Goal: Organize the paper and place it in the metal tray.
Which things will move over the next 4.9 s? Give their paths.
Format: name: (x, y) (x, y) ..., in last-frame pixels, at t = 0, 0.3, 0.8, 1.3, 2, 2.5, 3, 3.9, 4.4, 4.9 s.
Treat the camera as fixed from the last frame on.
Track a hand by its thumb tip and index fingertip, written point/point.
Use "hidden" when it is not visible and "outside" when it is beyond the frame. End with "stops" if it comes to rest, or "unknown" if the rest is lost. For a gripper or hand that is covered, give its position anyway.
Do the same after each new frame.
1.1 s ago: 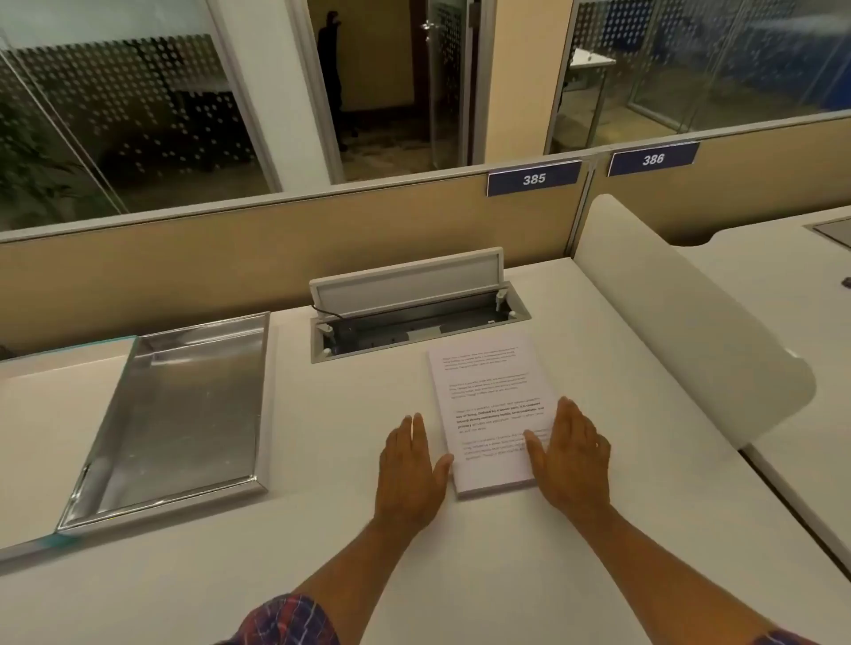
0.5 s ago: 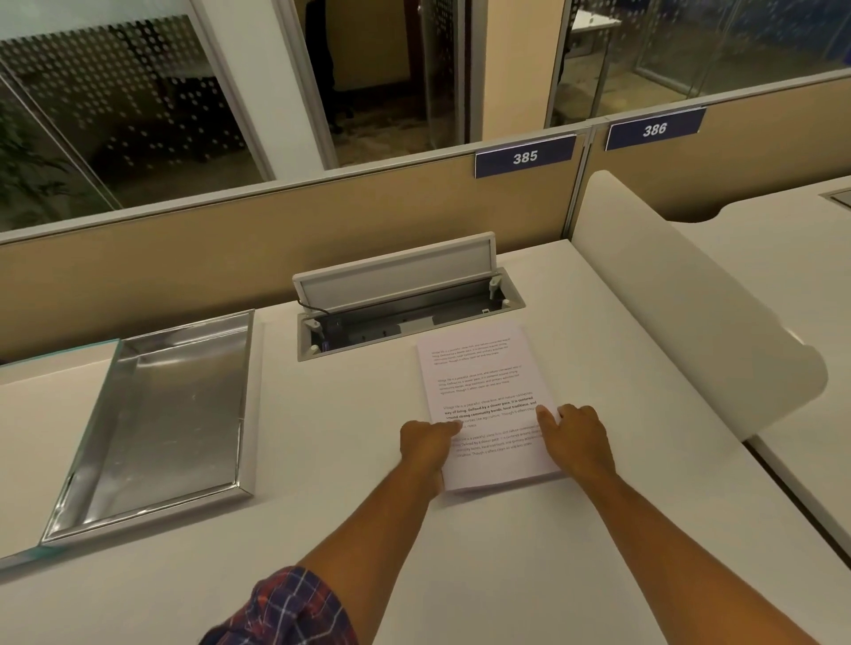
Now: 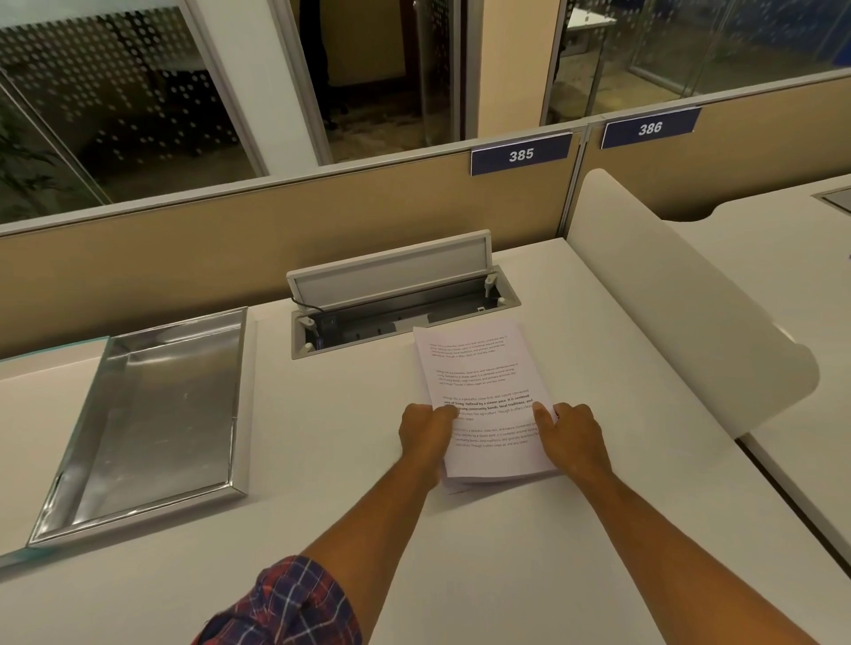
stack of printed paper: (484, 399) (484, 399) (485, 398) (484, 397) (385, 445) (235, 478) (200, 510) (235, 492) (147, 432) (161, 408)
left hand: (454, 413)/(456, 410) (449, 403)/(451, 409) (440, 396)/(446, 397) (443, 401)/(446, 395) (314, 459)/(318, 437) (174, 530)/(169, 496) (140, 535)/(118, 499) (162, 559)/(158, 540) (72, 477)/(88, 466) (96, 445)/(112, 434)
right hand: (539, 403)/(554, 426) (538, 405)/(554, 429) (536, 416)/(556, 420) (535, 418)/(555, 420) (445, 399)/(438, 408) (307, 458)/(291, 449) (284, 488)/(263, 471) (305, 514)/(298, 514) (205, 434)/(216, 448) (210, 398)/(224, 405)

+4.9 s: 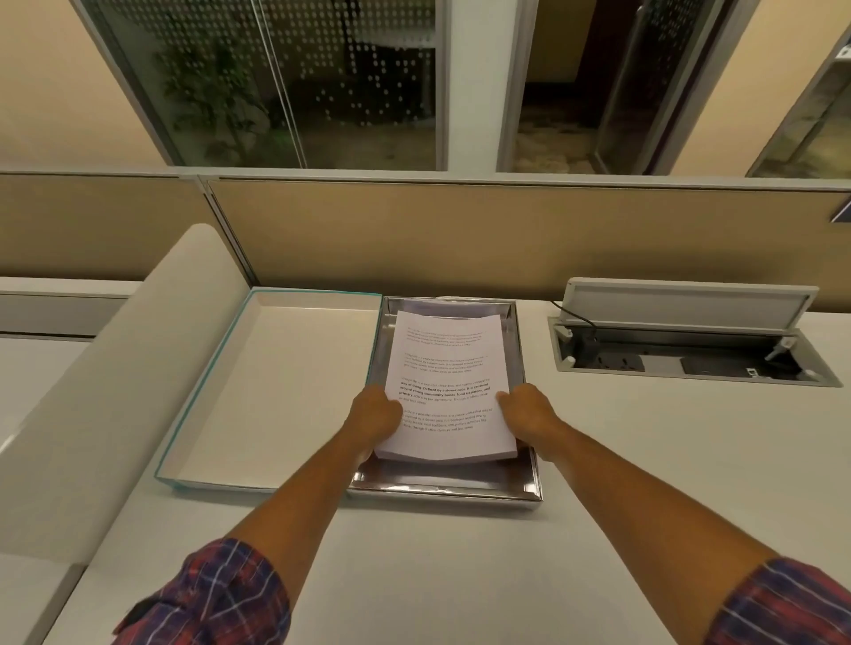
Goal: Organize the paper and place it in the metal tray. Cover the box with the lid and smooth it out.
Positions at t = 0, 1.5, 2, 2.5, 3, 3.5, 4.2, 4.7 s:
teal and white box lid: (282, 388) (287, 386) (275, 361) (332, 320) (426, 339) (439, 368) (442, 373) (443, 379)
left hand: (390, 404)/(394, 395) (286, 476)/(249, 505) (293, 457)/(243, 444) (344, 448)/(302, 415) (424, 456)/(410, 410) (429, 505)/(432, 446) (355, 451)/(357, 458) (362, 452)/(353, 453)
right hand: (501, 391)/(502, 401) (476, 499)/(482, 454) (476, 499)/(481, 455) (469, 499)/(482, 451) (554, 421)/(528, 403) (539, 437)/(533, 439) (534, 459)/(530, 465) (524, 465)/(537, 458)

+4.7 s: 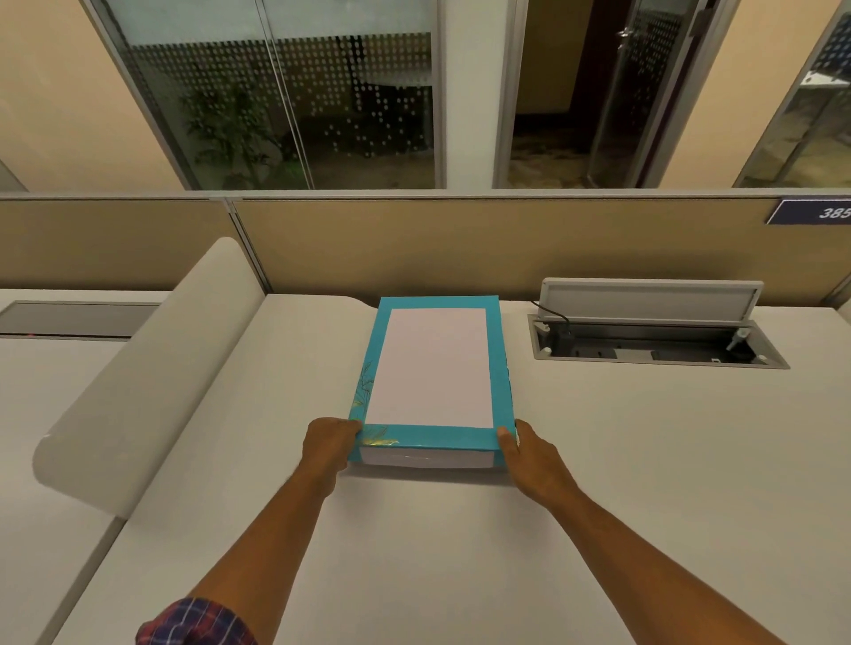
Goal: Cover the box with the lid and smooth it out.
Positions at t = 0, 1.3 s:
left hand: (360, 422)/(352, 425) (421, 346)/(406, 322)
right hand: (496, 429)/(511, 428) (441, 403)/(466, 376)

